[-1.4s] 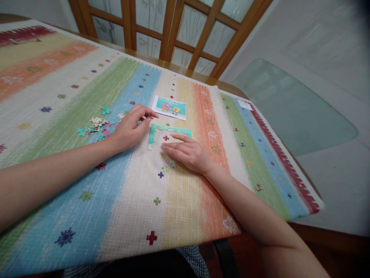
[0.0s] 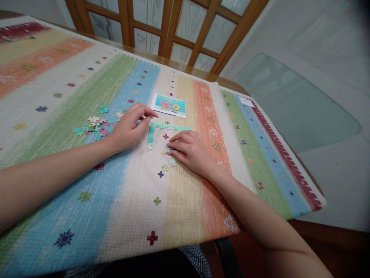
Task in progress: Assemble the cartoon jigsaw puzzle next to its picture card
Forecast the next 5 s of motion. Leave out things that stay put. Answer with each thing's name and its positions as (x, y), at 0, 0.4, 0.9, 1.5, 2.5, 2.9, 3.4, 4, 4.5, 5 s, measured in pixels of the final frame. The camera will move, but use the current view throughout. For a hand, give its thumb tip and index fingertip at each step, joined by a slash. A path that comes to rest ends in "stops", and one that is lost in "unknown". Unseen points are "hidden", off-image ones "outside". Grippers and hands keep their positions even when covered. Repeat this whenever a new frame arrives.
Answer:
yellow-green puzzle edge piece: (165, 168) (165, 168) (165, 168) (165, 168) (165, 168) (165, 168) (165, 168) (165, 168) (169, 167) (164, 151)
left hand: (150, 119)/(156, 119) (151, 119)/(156, 118) (150, 119)/(156, 119) (164, 159)/(175, 153) (162, 167)/(171, 154) (163, 163)/(172, 154) (158, 136)/(164, 136) (160, 142)/(165, 142) (168, 169)/(166, 167) (164, 148)/(159, 149)
right hand: (167, 152)/(166, 148) (170, 148)/(167, 149) (174, 151)/(172, 154) (178, 158)/(176, 155) (178, 158)/(175, 155) (177, 158)/(175, 156) (171, 170)/(168, 163) (169, 169)/(169, 168) (170, 169)/(172, 170) (174, 156)/(172, 153)

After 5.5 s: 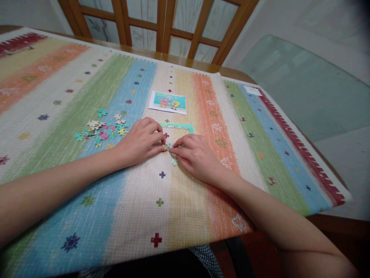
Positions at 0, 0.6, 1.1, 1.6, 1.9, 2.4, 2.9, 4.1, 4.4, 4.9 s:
left hand: (166, 148)/(163, 144) (165, 152)/(164, 147) (165, 150)/(163, 145) (166, 151)/(164, 146) (167, 151)/(164, 145) (164, 150)/(165, 151) (161, 153)/(165, 155) (154, 135)/(159, 134) (158, 148)/(166, 147) (160, 152)/(167, 153)
right hand: (174, 155)/(168, 154) (177, 154)/(171, 154) (175, 156)/(170, 155) (175, 156)/(170, 155) (174, 156)/(168, 149) (174, 157)/(168, 153) (176, 155)/(169, 154) (176, 163)/(174, 162) (176, 161)/(175, 163) (173, 165)/(171, 162)

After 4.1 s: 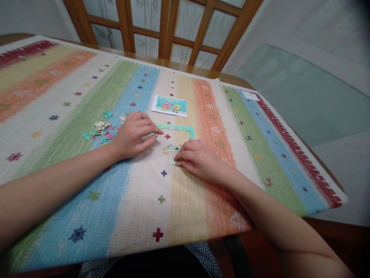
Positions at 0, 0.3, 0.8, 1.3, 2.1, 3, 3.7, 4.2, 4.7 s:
left hand: (157, 136)/(162, 135) (161, 148)/(168, 148) (163, 152)/(169, 153) (161, 151)/(170, 149) (171, 166)/(170, 162) (175, 157)/(170, 160) (162, 145)/(157, 147) (164, 146)/(157, 149) (161, 145)/(156, 150)
right hand: (177, 163)/(175, 162) (177, 161)/(176, 163) (174, 165)/(172, 163) (185, 149)/(179, 149) (212, 158)/(208, 159) (179, 159)/(176, 159) (172, 155)/(165, 154) (169, 157)/(165, 156) (169, 158)/(165, 157)

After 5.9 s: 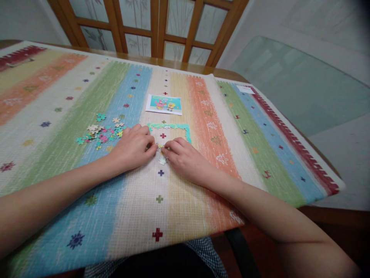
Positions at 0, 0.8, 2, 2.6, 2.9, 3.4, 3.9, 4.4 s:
left hand: (156, 145)/(150, 150) (157, 143)/(152, 149) (157, 146)/(149, 146) (157, 145)/(150, 143) (152, 136)/(148, 137) (152, 142)/(147, 140) stops
right hand: (166, 157)/(161, 156) (166, 157)/(162, 155) (166, 159)/(159, 155) (165, 158)/(161, 157) (163, 154)/(159, 153) (160, 150)/(161, 152) (162, 150)/(161, 154) (164, 165)/(163, 162)

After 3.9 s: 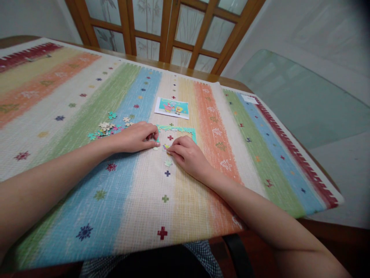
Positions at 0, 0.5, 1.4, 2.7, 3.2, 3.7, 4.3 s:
pale green puzzle edge piece: (168, 163) (168, 163) (163, 147) stops
right hand: (169, 151)/(167, 155) (170, 166)/(169, 163) (169, 152)/(167, 154) (167, 149)/(165, 147) (170, 153)/(164, 149) (170, 153)/(165, 150) (169, 156)/(165, 153)

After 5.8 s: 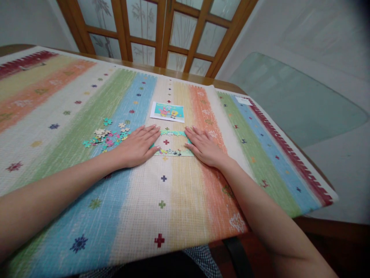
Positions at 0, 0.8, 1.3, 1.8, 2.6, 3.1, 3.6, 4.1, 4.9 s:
pile of loose puzzle pieces: (106, 136) (106, 136) (106, 136) (114, 136) (129, 132) (133, 128) (126, 131) (127, 130) (128, 129)
left hand: (159, 148)/(162, 134) (159, 147)/(161, 135) (125, 112)/(129, 104) (126, 145)/(124, 123) (134, 127)/(138, 120) (139, 130)/(143, 127) (123, 144)/(128, 134) (130, 145)/(131, 135) (133, 131)/(130, 135)
right hand: (185, 145)/(182, 131) (185, 145)/(182, 131) (193, 137)/(186, 126) (188, 139)/(181, 132) stops

